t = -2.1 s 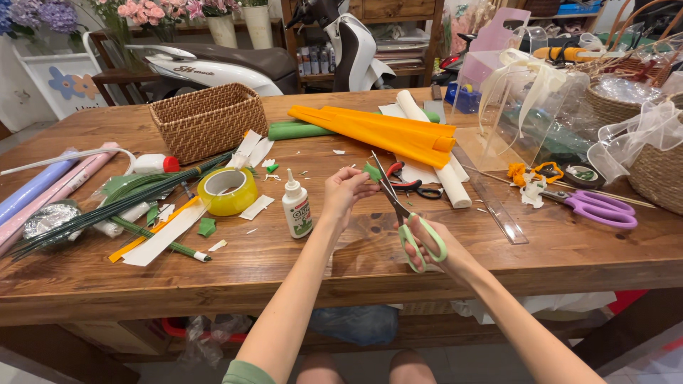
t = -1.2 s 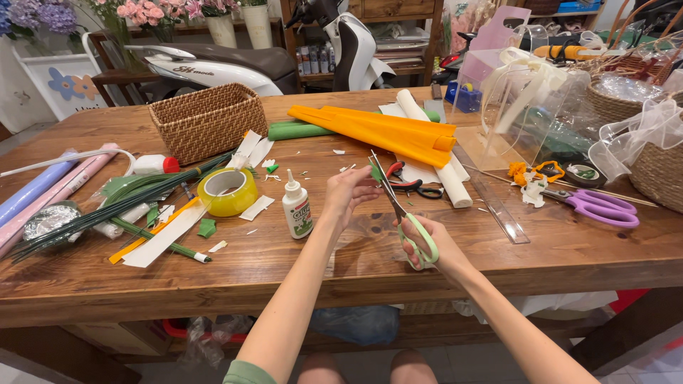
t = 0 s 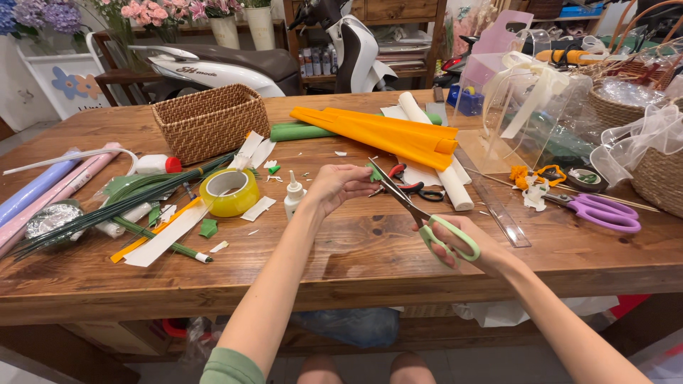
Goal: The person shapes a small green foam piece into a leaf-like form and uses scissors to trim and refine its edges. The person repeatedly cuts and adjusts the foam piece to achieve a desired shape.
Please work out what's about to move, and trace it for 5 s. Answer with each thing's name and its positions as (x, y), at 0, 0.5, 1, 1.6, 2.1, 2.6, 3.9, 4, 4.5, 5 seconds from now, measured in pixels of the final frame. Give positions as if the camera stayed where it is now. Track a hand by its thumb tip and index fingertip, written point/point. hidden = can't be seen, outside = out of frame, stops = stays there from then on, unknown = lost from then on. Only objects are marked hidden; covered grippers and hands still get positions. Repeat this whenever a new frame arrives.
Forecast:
small green foam piece: (375, 174) (376, 177) (377, 179) (382, 177) (371, 163) (392, 178) (390, 181) (390, 182) (390, 185) (391, 189)
scissors with light green handles: (422, 218) (422, 219) (422, 221) (437, 196) (411, 213) (413, 210) (417, 213) stops
left hand: (373, 171)/(371, 173) (374, 173)/(372, 174) (375, 174)/(374, 175) (383, 180)/(377, 178) (376, 165)/(371, 165) (396, 184)/(391, 182) (390, 179)/(388, 181) (391, 183)/(388, 184) stops
right hand: (429, 219)/(425, 241) (425, 222)/(433, 246) (425, 224)/(432, 245) (428, 193)/(416, 204) (426, 209)/(398, 226) (416, 210)/(402, 223) (427, 212)/(405, 221) (429, 213)/(406, 223) (428, 216)/(407, 225) (424, 217)/(407, 228)

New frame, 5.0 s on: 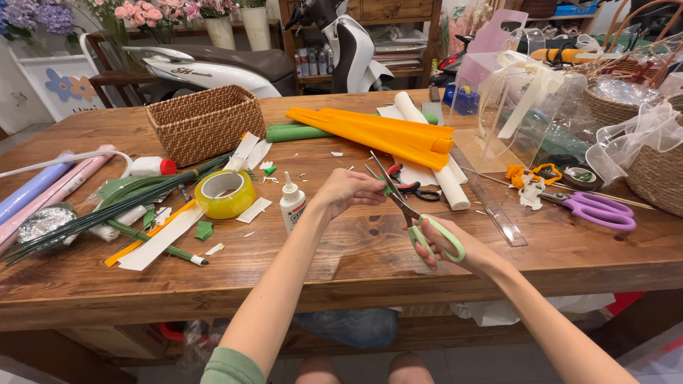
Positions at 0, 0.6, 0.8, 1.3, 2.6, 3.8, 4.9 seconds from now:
small green foam piece: (387, 190) (379, 179) (378, 177) (387, 180) (388, 172) (383, 180) (383, 174)
right hand: (421, 218)/(403, 228) (423, 218)/(402, 232) (424, 214)/(401, 228) (421, 206)/(399, 221) (406, 210)/(399, 228) (417, 219)/(415, 239) (427, 213)/(402, 229)

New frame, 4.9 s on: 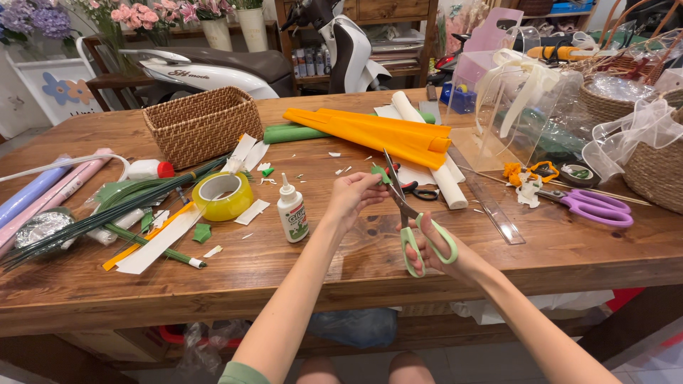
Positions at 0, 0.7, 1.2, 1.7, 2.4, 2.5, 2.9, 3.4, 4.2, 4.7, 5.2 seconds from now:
small green foam piece: (380, 174) (388, 176) (389, 174) (389, 172) (384, 170) (383, 171) (376, 168) (379, 174) (378, 175) (367, 168) (396, 179)
scissors with light green handles: (411, 215) (408, 210) (410, 207) (411, 207) (414, 210) (415, 211) (417, 214) (415, 215) (414, 214) (422, 222) (432, 227)
left hand: (383, 177)/(383, 180) (389, 180)/(387, 179) (391, 179)/(390, 177) (391, 175)/(390, 175) (385, 172)/(385, 172) (385, 173)/(384, 175) (375, 173)/(377, 174) (379, 177)/(380, 178) (379, 176)/(379, 178) (369, 171)/(369, 173) (399, 182)/(395, 182)
right hand: (424, 212)/(400, 228) (418, 207)/(394, 217) (421, 202)/(394, 214) (416, 204)/(398, 215) (429, 204)/(400, 219) (431, 204)/(402, 221) (433, 212)/(403, 225) (427, 213)/(401, 222) (421, 214)/(409, 235) (413, 246)/(426, 226) (403, 183)/(396, 195)

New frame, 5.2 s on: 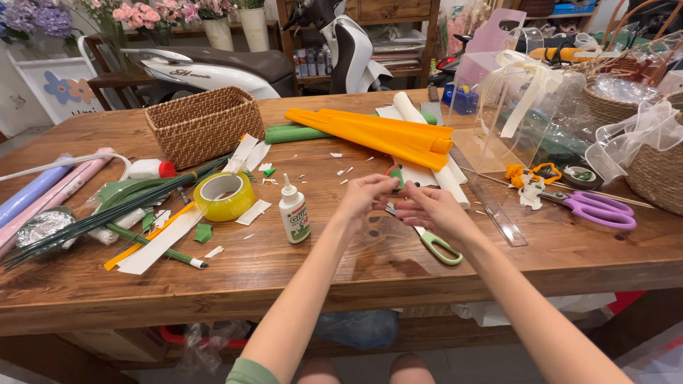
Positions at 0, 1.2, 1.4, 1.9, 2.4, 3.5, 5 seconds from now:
small green foam piece: (397, 178) (387, 198) (388, 200) (393, 201) (387, 205) (386, 212) (388, 212)
left hand: (400, 181)/(396, 181) (391, 196)/(387, 200) (391, 198)/(388, 202) (395, 199)/(393, 202) (389, 202)/(389, 206) stops
right hand: (404, 182)/(397, 194) (395, 211)/(393, 209) (395, 210)/(394, 208) (394, 214)/(395, 213) (395, 213)/(390, 217) (390, 219)/(390, 218) (393, 221)/(390, 221)

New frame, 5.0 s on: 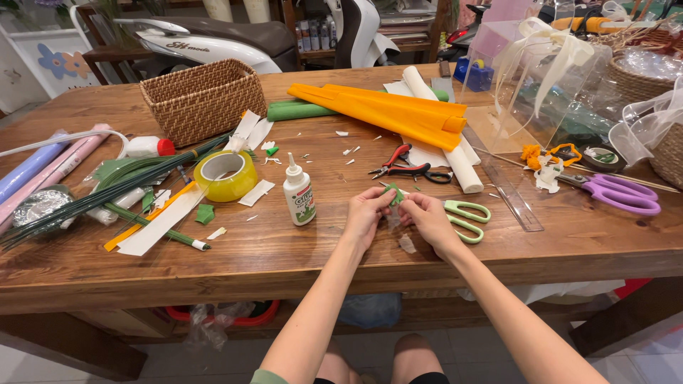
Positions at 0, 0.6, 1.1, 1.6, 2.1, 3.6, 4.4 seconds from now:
small green foam piece: (394, 195) (396, 198) (400, 201) (400, 200) (401, 200) (379, 187) (363, 179)
left hand: (397, 190)/(395, 188) (400, 192)/(397, 189) (404, 199)/(399, 196) (404, 199)/(402, 194) (403, 197)/(402, 196) (383, 184)/(380, 186) (365, 174)/(360, 177)
right hand: (399, 205)/(396, 204) (404, 198)/(399, 198) (406, 200)/(407, 199) (406, 200)/(404, 195) (409, 202)/(406, 193) (450, 234)/(458, 214) (457, 221)/(444, 207)

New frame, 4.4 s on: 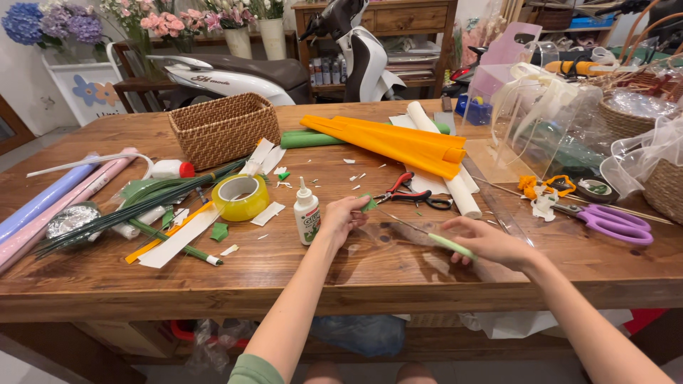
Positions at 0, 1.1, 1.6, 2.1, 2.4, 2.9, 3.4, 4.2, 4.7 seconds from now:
small green foam piece: (368, 203) (411, 210) (412, 214) (398, 207) (402, 210) (406, 215) (411, 214) (390, 189) (390, 191)
scissors with light green handles: (433, 237) (446, 200) (444, 199) (442, 199) (446, 199) (442, 198) (443, 197) (421, 226) (421, 227)
left hand: (370, 197)/(366, 200) (412, 204)/(409, 207) (413, 207)/(410, 210) (402, 201)/(397, 204) (407, 204)/(403, 207) (410, 207)/(406, 211) (413, 207)/(411, 211) (392, 184)/(389, 185) (394, 183)/(389, 185)
right hand: (455, 243)/(443, 229) (417, 217)/(433, 203) (417, 221)/(432, 202) (413, 218)/(430, 204) (413, 216)/(430, 201) (415, 217)/(432, 197) (417, 219)/(434, 196) (435, 218)/(418, 233) (427, 224)/(407, 236)

